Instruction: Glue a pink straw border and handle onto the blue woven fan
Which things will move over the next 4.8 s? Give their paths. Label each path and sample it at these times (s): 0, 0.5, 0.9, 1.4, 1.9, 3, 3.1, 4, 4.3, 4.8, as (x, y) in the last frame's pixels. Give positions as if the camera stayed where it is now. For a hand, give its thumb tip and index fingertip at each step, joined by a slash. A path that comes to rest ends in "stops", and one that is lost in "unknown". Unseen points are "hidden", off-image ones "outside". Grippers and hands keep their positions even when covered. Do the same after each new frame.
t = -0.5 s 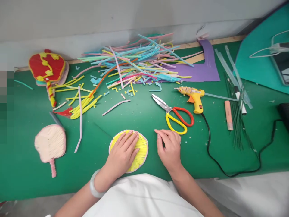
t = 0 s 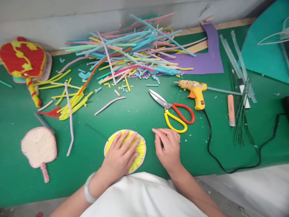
yellow hot glue gun: (196, 90) (196, 90) (196, 90) (196, 90) (196, 90) (234, 103) (222, 119) (168, 145) stops
left hand: (135, 151)/(139, 140) (136, 152)/(142, 142) (137, 153)/(144, 143) stops
right hand: (158, 135)/(152, 130) (149, 145)/(148, 144) (147, 146)/(146, 144) (147, 147)/(145, 144) (149, 147)/(145, 145) (214, 110)/(217, 113) (199, 126)/(198, 135) (163, 150)/(161, 149) (164, 152)/(162, 153) (164, 152)/(162, 152)

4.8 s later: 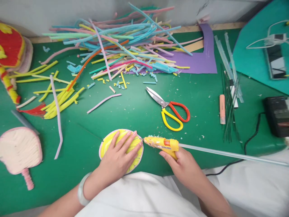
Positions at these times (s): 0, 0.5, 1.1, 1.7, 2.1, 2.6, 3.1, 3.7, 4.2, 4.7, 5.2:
yellow hot glue gun: (165, 145) (165, 145) (168, 144) (182, 138) (222, 113) (211, 109) (207, 110) stops
scissors with red and yellow handles: (168, 108) (168, 108) (168, 108) (168, 108) (168, 108) (168, 108) (169, 117) (175, 142) (175, 141) (175, 139) (174, 138)
left hand: (135, 154)/(141, 144) (135, 154)/(141, 144) (135, 153)/(141, 145) (137, 152)/(138, 136) (138, 152)/(141, 135) (138, 142)/(140, 134) (134, 161)/(136, 142) (137, 162)/(140, 144) (139, 163)/(141, 146) (143, 164)/(143, 145) (144, 163)/(143, 144)
right hand: (162, 151)/(159, 151) (162, 151)/(159, 149) (163, 150)/(160, 148) (174, 144)/(171, 146) (216, 113)/(206, 118) (201, 116)/(201, 115) (174, 127)/(176, 118) (182, 149)/(176, 135) (185, 147)/(175, 136) (189, 145)/(176, 135) (193, 141)/(178, 133)

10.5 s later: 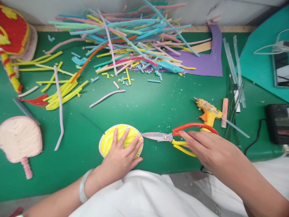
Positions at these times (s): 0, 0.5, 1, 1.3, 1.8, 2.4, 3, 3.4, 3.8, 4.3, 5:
left hand: (143, 157)/(143, 141) (142, 158)/(143, 142) (143, 158)/(143, 142) (142, 157)/(143, 141) (142, 158)/(143, 142) (143, 158)/(143, 142) (143, 159)/(143, 143) (143, 159)/(142, 142) (143, 159)/(138, 139) (143, 160)/(137, 137) (137, 150)/(134, 133)

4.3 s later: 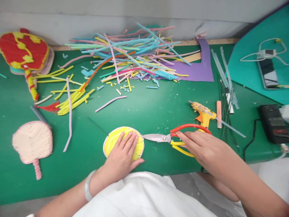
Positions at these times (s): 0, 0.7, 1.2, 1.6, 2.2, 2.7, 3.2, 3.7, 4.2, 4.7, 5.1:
left hand: (144, 159)/(138, 138) (138, 150)/(135, 135) (139, 148)/(136, 132) (138, 148)/(136, 134) (134, 144)/(131, 132) (133, 145)/(131, 133) (140, 156)/(142, 142) (141, 157)/(141, 141) (144, 157)/(144, 143) stops
right hand: (196, 144)/(178, 135) (193, 144)/(176, 135) (192, 144)/(176, 135) (194, 145)/(177, 135) (195, 145)/(177, 135) (193, 144)/(177, 135) (193, 145)/(178, 136) (197, 151)/(177, 137) (196, 147)/(177, 136) (194, 146)/(176, 136) (194, 145)/(176, 136)

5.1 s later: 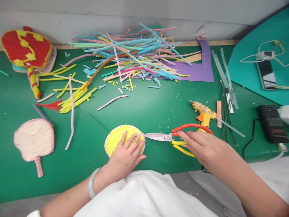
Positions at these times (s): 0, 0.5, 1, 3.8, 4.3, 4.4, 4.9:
scissors with red and yellow handles: (175, 139) (174, 139) (174, 139) hidden (179, 113) stops

